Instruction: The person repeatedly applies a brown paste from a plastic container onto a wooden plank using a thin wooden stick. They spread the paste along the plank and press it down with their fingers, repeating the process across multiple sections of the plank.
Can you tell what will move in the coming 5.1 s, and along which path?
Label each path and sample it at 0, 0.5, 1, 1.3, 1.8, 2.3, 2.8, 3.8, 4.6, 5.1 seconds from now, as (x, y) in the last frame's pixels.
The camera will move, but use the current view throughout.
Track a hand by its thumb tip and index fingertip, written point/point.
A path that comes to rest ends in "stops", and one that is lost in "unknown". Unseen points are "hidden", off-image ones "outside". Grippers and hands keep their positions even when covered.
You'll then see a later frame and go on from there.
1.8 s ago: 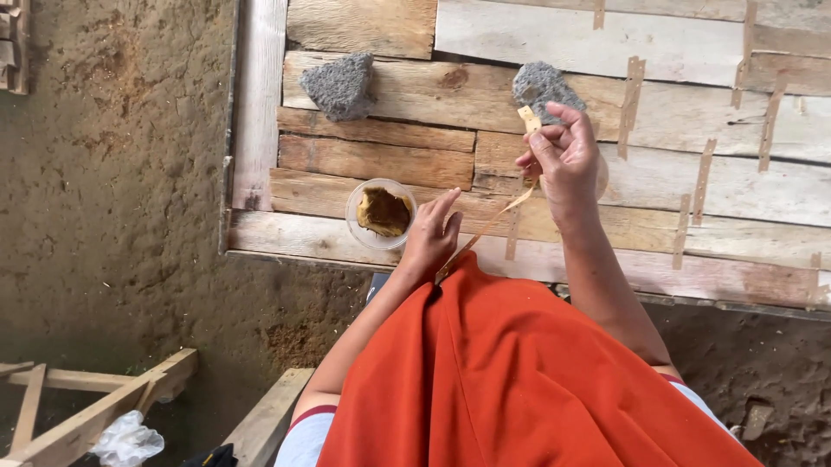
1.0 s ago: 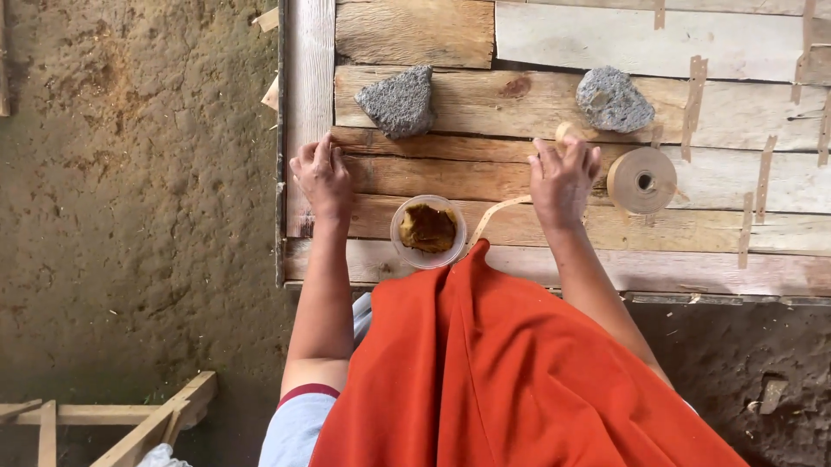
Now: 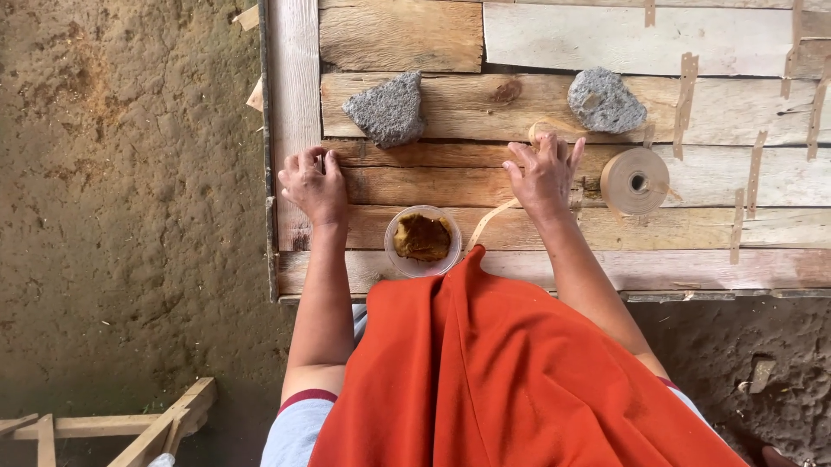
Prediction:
short brown perforated paper tape strip: (506, 204) (507, 206) (495, 213) (500, 217) (558, 179) (605, 221) (680, 176) (475, 222) (394, 241) (378, 238)
left hand: (332, 154)/(322, 156) (330, 152)/(319, 150) (372, 192)/(355, 155) (372, 190)/(357, 156) (512, 146)/(527, 156) (649, 197)/(654, 187) (712, 187)/(737, 170) (358, 241)/(341, 227) (351, 249)/(345, 230) (321, 238)/(315, 219)
right hand: (508, 167)/(513, 150) (511, 165)/(518, 143) (498, 194)/(506, 167) (512, 180)/(517, 160) (562, 223)/(555, 213) (605, 235)/(612, 202) (670, 178)/(626, 160) (599, 204)/(598, 187) (403, 274)/(410, 232) (396, 288)/(414, 229)

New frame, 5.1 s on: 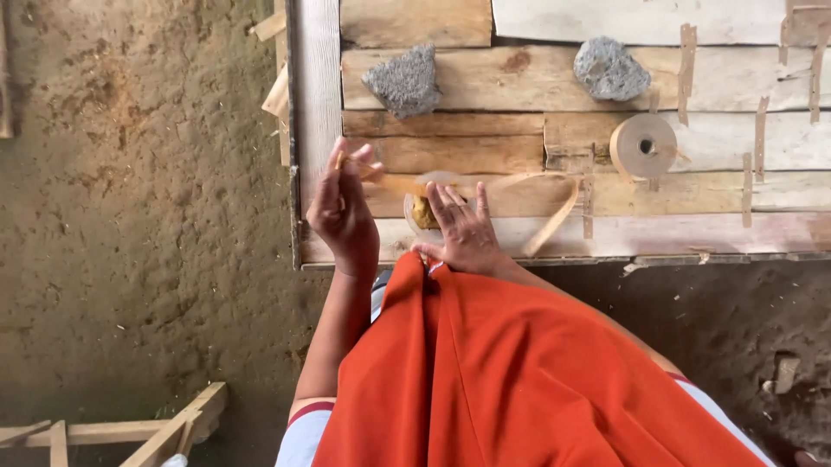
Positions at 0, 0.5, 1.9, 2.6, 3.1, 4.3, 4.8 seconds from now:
short brown perforated paper tape strip: (400, 184) (492, 154) (685, 115) (551, 155) (550, 158) (541, 140) (548, 161)
left hand: (351, 167)/(346, 145) (459, 131)/(479, 101) (651, 40)/(651, 32) (543, 103)/(541, 98) (542, 105)/(543, 98) (637, 176)/(647, 172) (558, 106)/(571, 86)
right hand: (414, 249)/(431, 185) (517, 217)/(513, 156) (714, 213)/(726, 169) (558, 205)/(563, 199) (556, 205)/(561, 198) (542, 217)/(547, 213) (557, 212)/(556, 205)

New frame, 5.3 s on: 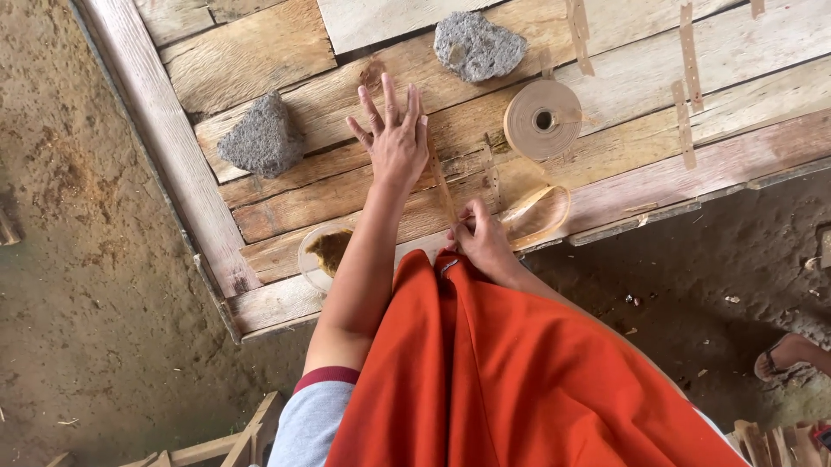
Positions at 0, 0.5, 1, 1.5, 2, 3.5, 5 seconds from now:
left hand: (423, 116)/(412, 81) (434, 151)/(428, 120) (437, 156)/(429, 122) (440, 164)/(428, 123) (446, 171)/(429, 125) (450, 191)/(436, 148) (460, 122)/(448, 84)
right hand: (452, 223)/(463, 221) (445, 225)/(454, 218) (443, 227)/(451, 219) (444, 226)/(449, 219) (447, 225)/(446, 213) (451, 223)/(457, 214) (517, 165)/(529, 157)

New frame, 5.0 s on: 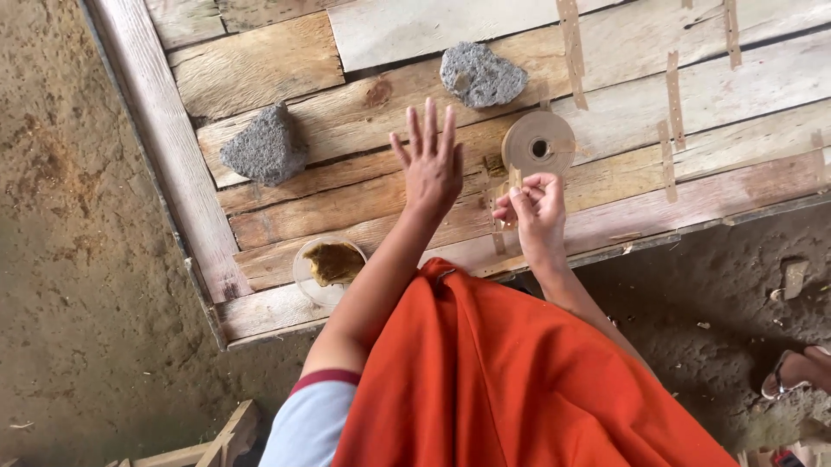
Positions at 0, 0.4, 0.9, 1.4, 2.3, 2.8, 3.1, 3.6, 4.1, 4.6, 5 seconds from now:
long brown perforated paper tape strip: (514, 184) (504, 180) (519, 181) (505, 175) (477, 177) (488, 175) (492, 179) (490, 183) (480, 218) (419, 239) (477, 244)
left hand: (460, 144)/(452, 107) (481, 136)/(470, 99) (401, 102)/(372, 67) (458, 100)/(433, 64) (431, 76)/(407, 44) (405, 94)/(393, 48) (435, 145)/(425, 108) (459, 150)/(443, 117) (469, 238)/(480, 205) (401, 274)/(413, 273) (397, 249)/(425, 238)
right hand: (514, 189)/(526, 182) (507, 187)/(515, 178) (520, 190)/(528, 180) (510, 183)/(515, 173) (476, 182)/(481, 174) (491, 187)/(495, 175) (493, 193)/(500, 179) (492, 195)/(498, 181) (485, 217)/(497, 189) (441, 227)/(458, 196) (530, 248)/(545, 233)

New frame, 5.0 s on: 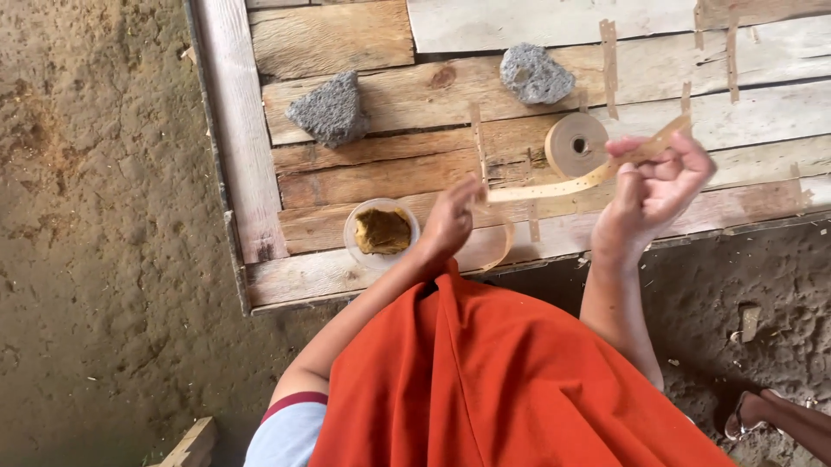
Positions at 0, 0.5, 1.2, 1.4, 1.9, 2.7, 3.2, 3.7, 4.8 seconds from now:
long brown perforated paper tape strip: (558, 189) (704, 167) (637, 154) (582, 160) (426, 217) (359, 249) (370, 231) (308, 261) (406, 184)
left hand: (454, 211)/(485, 201) (518, 90)/(503, 56) (572, 106)/(561, 90) (555, 195)/(559, 181) (399, 267)/(407, 275) (352, 263)/(350, 246) (342, 264)/(339, 259) (261, 298)/(251, 293) (361, 248)/(353, 244)
right hand: (633, 173)/(666, 144) (730, 159)/(776, 123) (639, 124)/(657, 88) (603, 132)/(622, 88) (465, 175)/(468, 119) (386, 258)/(366, 237) (367, 272)/(358, 234) (368, 284)/(354, 234) (380, 271)/(358, 238)

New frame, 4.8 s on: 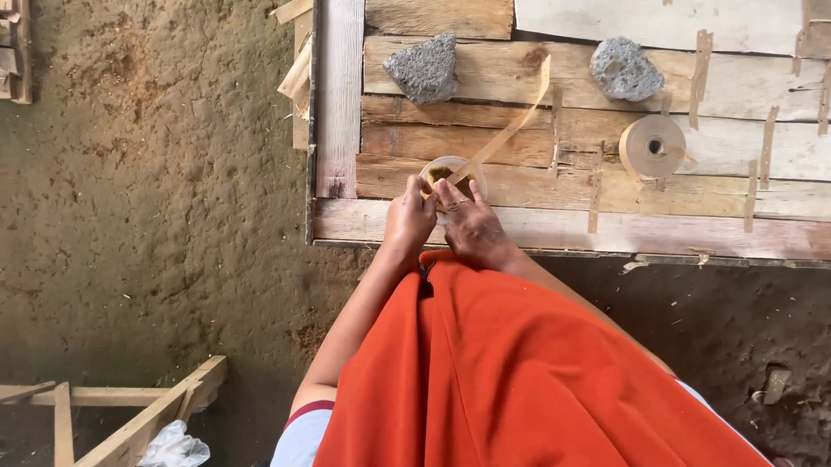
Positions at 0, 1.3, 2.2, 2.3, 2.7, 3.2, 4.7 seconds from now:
long brown perforated paper tape strip: (493, 143) (546, 181) outside outside outside outside outside
left hand: (434, 198)/(427, 194) (534, 153)/(544, 149) outside outside outside outside outside
right hand: (447, 223)/(438, 184) (586, 111)/(608, 57) outside outside outside outside outside

